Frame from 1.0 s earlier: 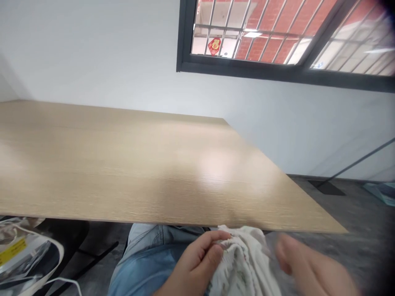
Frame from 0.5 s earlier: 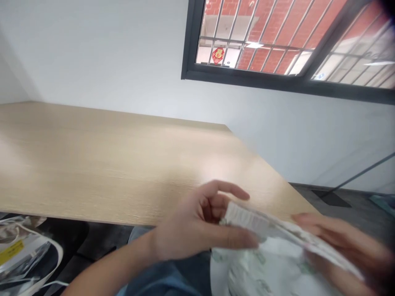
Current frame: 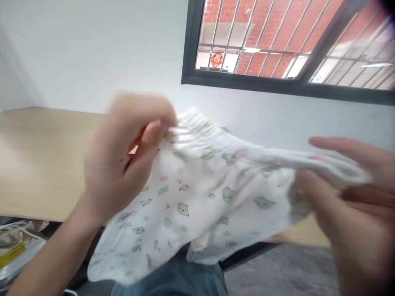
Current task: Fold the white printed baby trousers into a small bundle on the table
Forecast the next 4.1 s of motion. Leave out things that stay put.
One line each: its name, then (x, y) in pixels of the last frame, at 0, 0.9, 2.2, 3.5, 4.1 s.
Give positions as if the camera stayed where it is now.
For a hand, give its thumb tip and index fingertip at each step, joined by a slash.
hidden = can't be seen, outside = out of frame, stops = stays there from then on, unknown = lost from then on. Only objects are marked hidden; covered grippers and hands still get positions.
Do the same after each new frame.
white printed baby trousers: (207, 197) (183, 178) (175, 180) (182, 177) (180, 179)
left hand: (153, 134)/(174, 130) (169, 160)/(167, 155) (167, 222)/(163, 201) (248, 230)/(233, 213) (208, 218)/(227, 210)
right hand: (282, 173)/(308, 142) (201, 158)/(193, 153) (161, 155)/(159, 151) (200, 152)/(198, 145) (193, 139)/(189, 142)

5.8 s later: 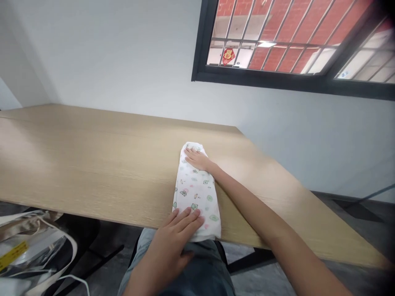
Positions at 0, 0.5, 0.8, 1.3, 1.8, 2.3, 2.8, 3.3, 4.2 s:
white printed baby trousers: (196, 191) (197, 202) (197, 194) (196, 184) (192, 188) (189, 186) (193, 181) (192, 171) (196, 169)
left hand: (187, 244)/(206, 219) (181, 234)/(194, 236) unknown
right hand: (186, 158)/(184, 151) (182, 224)/(195, 217) unknown

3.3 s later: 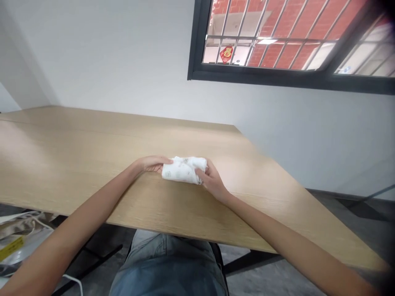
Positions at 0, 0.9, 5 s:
white printed baby trousers: (184, 170) (189, 168) (206, 199)
left hand: (174, 164)/(177, 170) (183, 164)/(187, 162) (142, 136)/(168, 141)
right hand: (196, 169)/(196, 161) (199, 168)/(198, 164) (274, 163)/(256, 157)

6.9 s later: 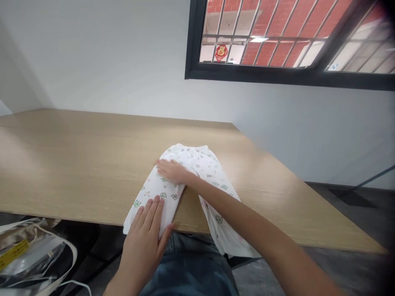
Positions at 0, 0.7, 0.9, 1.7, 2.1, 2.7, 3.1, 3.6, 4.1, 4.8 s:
white printed baby trousers: (188, 183) (189, 181) (188, 180) (191, 178) (160, 192) (197, 197) (197, 198) (193, 200) (194, 189) (193, 188)
left hand: (170, 224)/(164, 200) (243, 238)/(236, 212) (261, 253)/(241, 210) (229, 223)/(235, 208) (131, 217)/(132, 203) (192, 220)/(197, 223) (193, 216)/(197, 199) (154, 236)/(192, 218) (177, 217)/(183, 209) (181, 160)/(183, 160)
right hand: (159, 169)/(155, 164) (206, 187)/(198, 178) (204, 178)/(197, 169) (209, 144)/(205, 146) (171, 152)/(166, 153) (185, 165)/(178, 166) (179, 170)/(174, 166) (185, 198)/(179, 182) (203, 224)/(195, 215) (196, 161)/(194, 161)

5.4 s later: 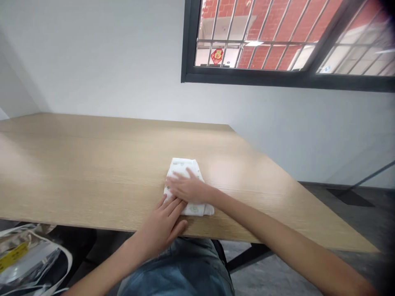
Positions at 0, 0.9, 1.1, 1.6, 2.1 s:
white printed baby trousers: (188, 187) (188, 230) (189, 203) (188, 194) (193, 201)
left hand: (185, 220)/(188, 201) (164, 250)/(177, 244) (168, 196)/(173, 198) (187, 191)/(187, 176) (174, 197)/(168, 178)
right hand: (172, 190)/(163, 186) (215, 252)/(196, 236) (207, 198)/(207, 206) (194, 193)/(189, 177) (209, 203)/(209, 183)

